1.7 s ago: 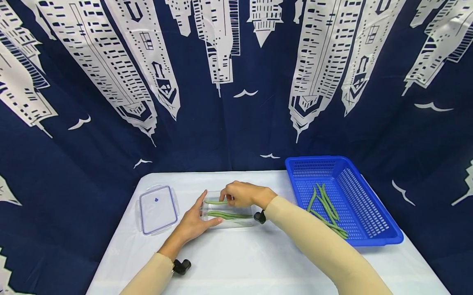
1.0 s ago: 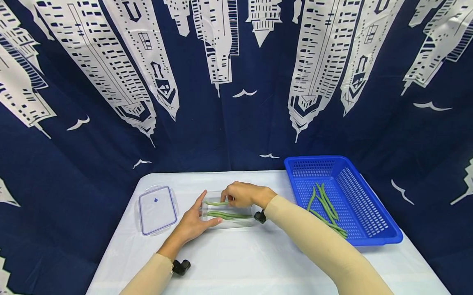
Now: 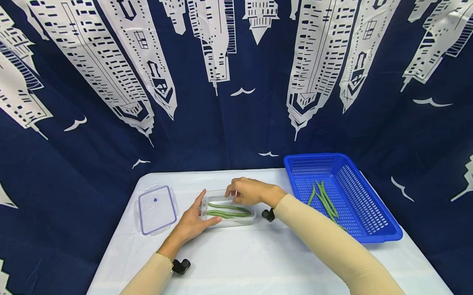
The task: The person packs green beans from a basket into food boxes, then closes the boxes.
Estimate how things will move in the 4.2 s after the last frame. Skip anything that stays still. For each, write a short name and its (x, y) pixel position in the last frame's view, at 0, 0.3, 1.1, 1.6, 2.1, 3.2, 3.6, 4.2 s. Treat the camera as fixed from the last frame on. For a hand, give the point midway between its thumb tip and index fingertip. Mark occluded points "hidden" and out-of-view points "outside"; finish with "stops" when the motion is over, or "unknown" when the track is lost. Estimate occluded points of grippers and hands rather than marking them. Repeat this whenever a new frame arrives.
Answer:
right hand: (236, 199) (242, 196) (270, 188) (288, 183) (302, 181) (328, 193) stops

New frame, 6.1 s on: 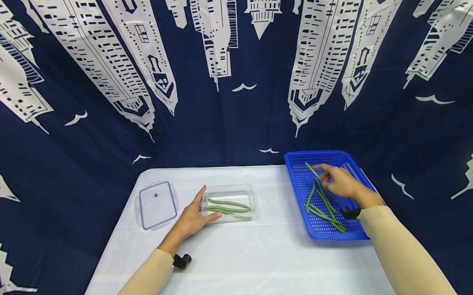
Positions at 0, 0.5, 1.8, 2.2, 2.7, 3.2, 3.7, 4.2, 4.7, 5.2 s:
green bean: (320, 179) (307, 173) (257, 180) (244, 183) (231, 191) (226, 197) (225, 201) stops
right hand: (323, 176) (307, 171) (259, 178) (246, 183) (235, 190) (231, 196) (228, 199) (228, 202) (230, 198) (236, 195)

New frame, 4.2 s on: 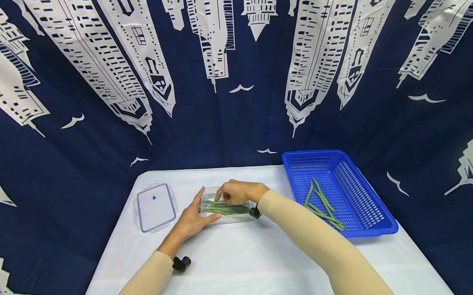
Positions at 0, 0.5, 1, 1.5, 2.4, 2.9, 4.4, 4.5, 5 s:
right hand: (227, 203) (229, 199) (235, 196) (246, 191) (279, 182) (300, 179) (324, 191) stops

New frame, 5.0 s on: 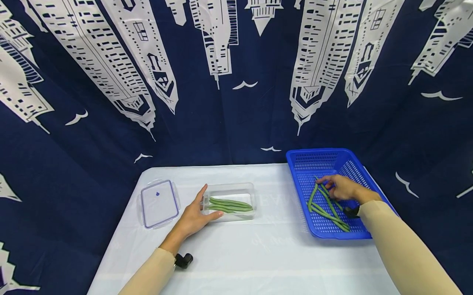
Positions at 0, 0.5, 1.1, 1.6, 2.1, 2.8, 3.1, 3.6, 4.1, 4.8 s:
green bean: (330, 196) (330, 195) (330, 189) (329, 182) (325, 177) (310, 175) (300, 175) (284, 177) (266, 179) (245, 184)
right hand: (331, 191) (331, 191) (330, 184) (331, 179) (326, 176) (310, 173) (301, 174) (286, 176) (269, 179) (248, 184)

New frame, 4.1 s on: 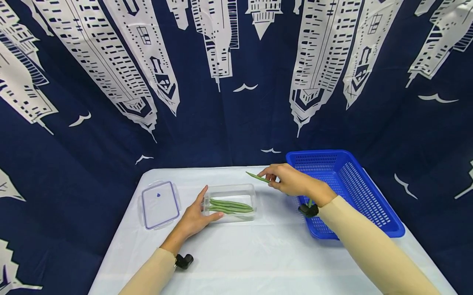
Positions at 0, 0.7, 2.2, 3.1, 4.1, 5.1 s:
green bean: (266, 180) (246, 185) (227, 202) stops
right hand: (269, 180) (248, 185) (230, 201) (237, 195) (274, 182) (313, 181)

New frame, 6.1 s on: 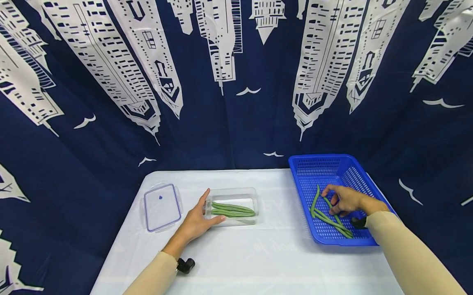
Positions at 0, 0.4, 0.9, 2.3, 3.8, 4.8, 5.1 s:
green bean: (333, 210) (333, 209) (333, 206) (321, 186) (285, 180) (257, 186) (249, 187)
right hand: (333, 206) (333, 205) (333, 202) (320, 182) (289, 180) (259, 185) (251, 187)

